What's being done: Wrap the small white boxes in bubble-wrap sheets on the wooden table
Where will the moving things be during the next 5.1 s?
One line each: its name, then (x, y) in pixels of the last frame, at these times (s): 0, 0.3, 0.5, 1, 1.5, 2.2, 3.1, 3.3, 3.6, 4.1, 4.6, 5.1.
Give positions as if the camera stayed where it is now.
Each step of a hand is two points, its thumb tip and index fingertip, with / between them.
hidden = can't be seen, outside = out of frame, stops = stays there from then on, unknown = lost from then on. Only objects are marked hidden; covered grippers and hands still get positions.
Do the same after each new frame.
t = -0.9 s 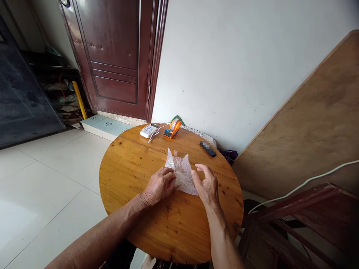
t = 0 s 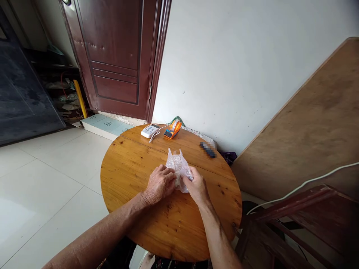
right hand: (182, 174)/(183, 169) (181, 172)/(181, 167) (181, 171)/(180, 168) (180, 180)/(177, 170) (179, 179)/(176, 170) (179, 182)/(174, 169) (184, 155)/(181, 151) (185, 160)/(179, 155) (179, 154)/(175, 147) (180, 154)/(178, 154) (176, 159)/(178, 155) (177, 157)/(177, 158)

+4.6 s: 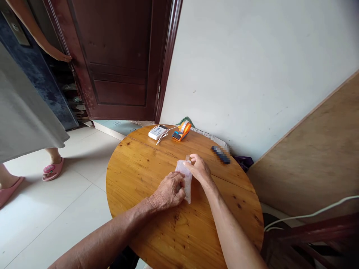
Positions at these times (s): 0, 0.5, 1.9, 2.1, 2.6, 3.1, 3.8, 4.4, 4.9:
pink bubble-wrap sheet: (185, 176) (186, 175) (184, 193) (183, 193) (179, 189) (179, 189) (179, 188) stops
left hand: (181, 191)/(185, 190) (181, 191)/(184, 190) (178, 192)/(185, 180) (182, 186)/(178, 188) (183, 194)/(179, 170) (182, 188)/(179, 168) (181, 180)/(177, 169) (183, 192)/(183, 177) (181, 189)/(182, 177)
right hand: (185, 163)/(186, 159) (186, 162)/(186, 163) (191, 194)/(182, 189) (186, 190)/(184, 186) (180, 182)/(178, 181) (183, 175)/(181, 176) (184, 179)/(180, 181) (187, 177)/(183, 177) (188, 180)/(183, 181)

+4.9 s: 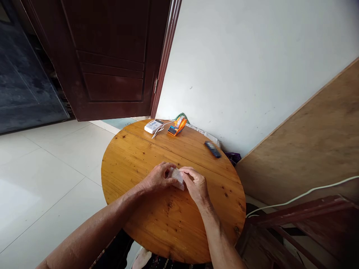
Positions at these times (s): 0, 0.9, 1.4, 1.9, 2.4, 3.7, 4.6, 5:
pink bubble-wrap sheet: (177, 179) (179, 178) (179, 178) (179, 179) (179, 179) (177, 177) (180, 167) (184, 172)
left hand: (175, 180)/(177, 169) (174, 180)/(179, 173) (175, 180)/(179, 172) (175, 179)/(179, 172) (175, 179)/(179, 172) (170, 175)/(173, 172) (169, 161)/(166, 156) (174, 163)/(171, 157)
right hand: (182, 171)/(178, 172) (188, 172)/(184, 173) (188, 173)/(185, 173) (186, 174)/(182, 174) (188, 173)/(183, 174) (184, 169)/(183, 165) (193, 142)/(193, 144) (214, 148)/(215, 148)

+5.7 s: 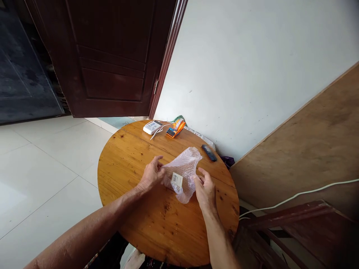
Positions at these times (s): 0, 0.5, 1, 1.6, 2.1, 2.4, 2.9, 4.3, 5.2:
pink bubble-wrap sheet: (182, 173) (178, 177) (173, 169) (176, 176) (173, 164) (177, 171) (178, 179) (179, 181) (181, 181)
small white box: (177, 181) (177, 181) (176, 181) (214, 187) stops
left hand: (164, 170)/(163, 157) (158, 162)/(161, 155) (164, 188)/(175, 170) (165, 192)/(174, 181) unknown
right hand: (194, 175)/(197, 168) (207, 177)/(207, 176) (177, 187)/(176, 173) (214, 189)/(224, 179) (163, 172)/(158, 173) (183, 188)/(181, 175) (185, 196)/(184, 176) (181, 185)/(183, 175) (183, 185)/(185, 176)

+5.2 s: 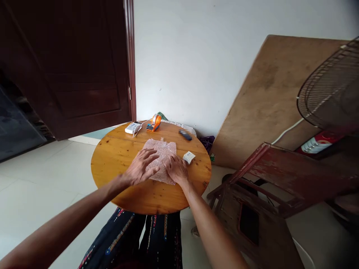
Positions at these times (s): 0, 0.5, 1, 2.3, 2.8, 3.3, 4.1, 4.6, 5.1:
small white box: (189, 157) (189, 157) (189, 157) (162, 153) (161, 158) (160, 158) (160, 158) (158, 155) (158, 155)
right hand: (167, 164)/(168, 158) (166, 164)/(168, 158) (167, 163)/(168, 157) (164, 151)/(165, 149) (162, 161)/(162, 153) (162, 162)/(161, 154) (161, 161)/(161, 152) (165, 160)/(164, 155) (165, 166)/(162, 170)

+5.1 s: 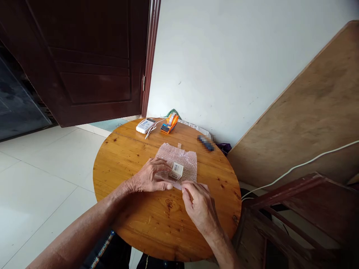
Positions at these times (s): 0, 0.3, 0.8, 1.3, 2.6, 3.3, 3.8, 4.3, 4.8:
pink bubble-wrap sheet: (177, 168) (177, 164) (178, 164) (179, 168) (175, 165) (171, 163) (167, 164) (167, 163) (180, 162)
left hand: (172, 186)/(173, 173) (169, 173)/(168, 175) (170, 168)/(168, 167) (178, 173)/(173, 170) (174, 172)/(173, 168) (176, 172)/(173, 168) (158, 165)/(157, 162) (158, 170)/(152, 169) (172, 174)/(174, 174)
right hand: (185, 188)/(180, 192) (183, 180)/(183, 177) (185, 170)/(182, 170) (184, 174)/(184, 178) (185, 173)/(178, 170) (176, 177)/(173, 174) (172, 178)/(168, 171) (170, 177)/(169, 175) (175, 178)/(172, 166)

